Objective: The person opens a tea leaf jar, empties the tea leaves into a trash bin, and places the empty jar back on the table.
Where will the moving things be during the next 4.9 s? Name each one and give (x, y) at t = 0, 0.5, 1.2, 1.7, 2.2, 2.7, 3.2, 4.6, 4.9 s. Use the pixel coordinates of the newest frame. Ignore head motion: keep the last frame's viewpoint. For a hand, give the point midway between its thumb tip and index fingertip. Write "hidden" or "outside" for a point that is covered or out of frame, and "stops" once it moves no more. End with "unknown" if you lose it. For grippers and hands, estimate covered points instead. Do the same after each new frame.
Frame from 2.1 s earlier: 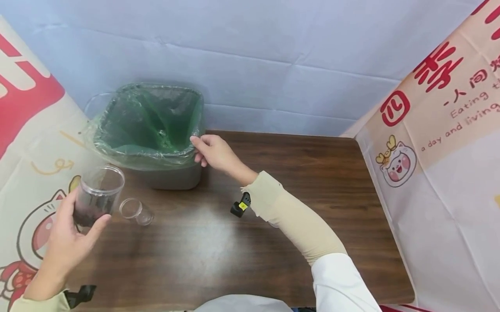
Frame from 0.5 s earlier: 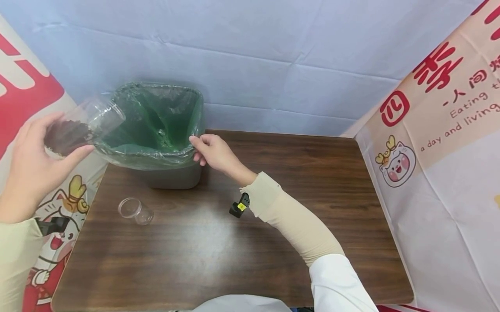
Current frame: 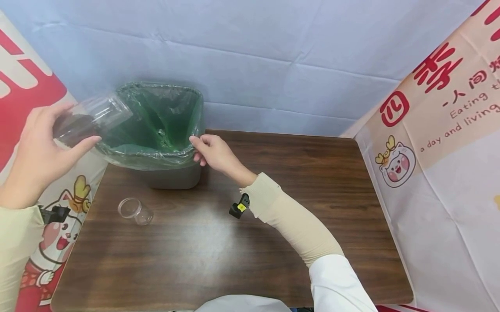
large clear plastic tea jar: (91, 120) (96, 119) (103, 115) (104, 115) (104, 109) (104, 110) (105, 109) (108, 109) (105, 114)
left hand: (94, 122) (92, 123) (95, 115) (101, 113) (98, 109) (97, 106) (98, 102) (100, 96) (106, 97)

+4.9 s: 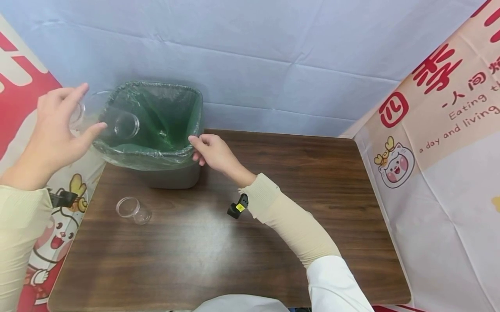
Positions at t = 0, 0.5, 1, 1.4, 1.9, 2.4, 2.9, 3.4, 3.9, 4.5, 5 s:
large clear plastic tea jar: (103, 120) (103, 118) (102, 120) (101, 122) (101, 120) (95, 115) (90, 113) (85, 111) (77, 114) (61, 128) (69, 146)
left hand: (104, 103) (102, 106) (100, 109) (99, 116) (102, 122) (95, 116) (90, 114) (90, 115) (86, 121) (82, 128) (90, 145)
right hand: (199, 147) (199, 147) (198, 147) (199, 147) (199, 147) (199, 147) (199, 147) (200, 146) (206, 144) (228, 152) (238, 164)

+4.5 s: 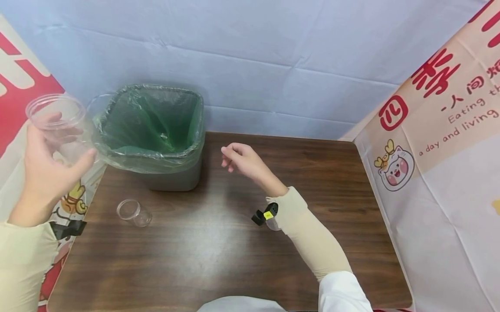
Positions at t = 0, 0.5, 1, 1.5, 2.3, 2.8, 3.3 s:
large clear plastic tea jar: (63, 130) (72, 148) (77, 165) (115, 193) (172, 213) (179, 214) (181, 212)
left hand: (84, 131) (92, 147) (88, 164) (121, 190) (179, 211) (184, 213) (186, 212)
right hand: (228, 155) (239, 167) (249, 176) (263, 187) (276, 202) (279, 203) (280, 203)

